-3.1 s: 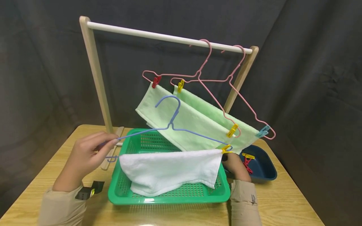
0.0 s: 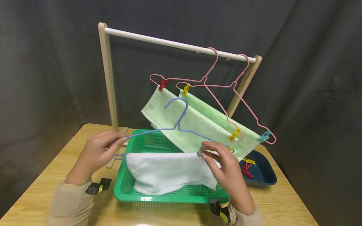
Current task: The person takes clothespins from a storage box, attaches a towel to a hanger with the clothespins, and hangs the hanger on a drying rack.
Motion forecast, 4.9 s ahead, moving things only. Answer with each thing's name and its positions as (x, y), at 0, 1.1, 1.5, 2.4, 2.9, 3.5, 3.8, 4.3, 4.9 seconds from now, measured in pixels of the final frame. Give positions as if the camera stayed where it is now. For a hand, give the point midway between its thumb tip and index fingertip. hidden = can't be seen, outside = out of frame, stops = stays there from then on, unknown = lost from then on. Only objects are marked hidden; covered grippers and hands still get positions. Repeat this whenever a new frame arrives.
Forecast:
gray clothespin: (201, 151) (155, 148) (146, 150) (132, 154) stops
right hand: (205, 152) (157, 149) (149, 151) (134, 153) (132, 155) (132, 153) (138, 153) (168, 144) (187, 133)

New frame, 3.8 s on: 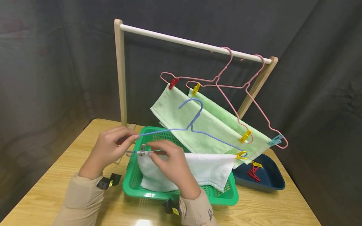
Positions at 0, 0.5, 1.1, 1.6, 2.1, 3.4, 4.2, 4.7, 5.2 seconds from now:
blue wire hanger: (189, 129) (190, 129) (190, 129) (190, 129) (189, 127) (204, 108) (208, 88) (203, 78) (196, 70)
white towel: (188, 171) (184, 171) (184, 171) (184, 171) (185, 173) (195, 158) (195, 141) (191, 134) (186, 127)
gray clothespin: (143, 149) (143, 149) (143, 150) (143, 149) (141, 151) (155, 126) (158, 106) (158, 94) (156, 86)
yellow clothespin: (241, 155) (241, 155) (242, 155) (242, 155) (247, 160) (264, 160) (266, 147) (258, 140) (251, 137)
left hand: (139, 140) (139, 140) (138, 140) (139, 139) (137, 139) (124, 120) (145, 140) (143, 145) (142, 146)
right hand: (149, 151) (179, 143) (198, 133) (198, 134) (197, 134) (213, 114) (218, 95) (216, 85) (211, 77)

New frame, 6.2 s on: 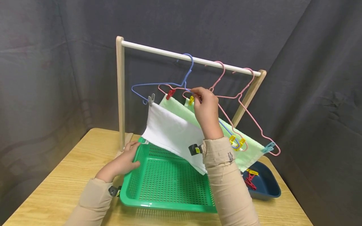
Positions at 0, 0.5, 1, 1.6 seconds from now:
right hand: (195, 92) (196, 92) (196, 93) (208, 105)

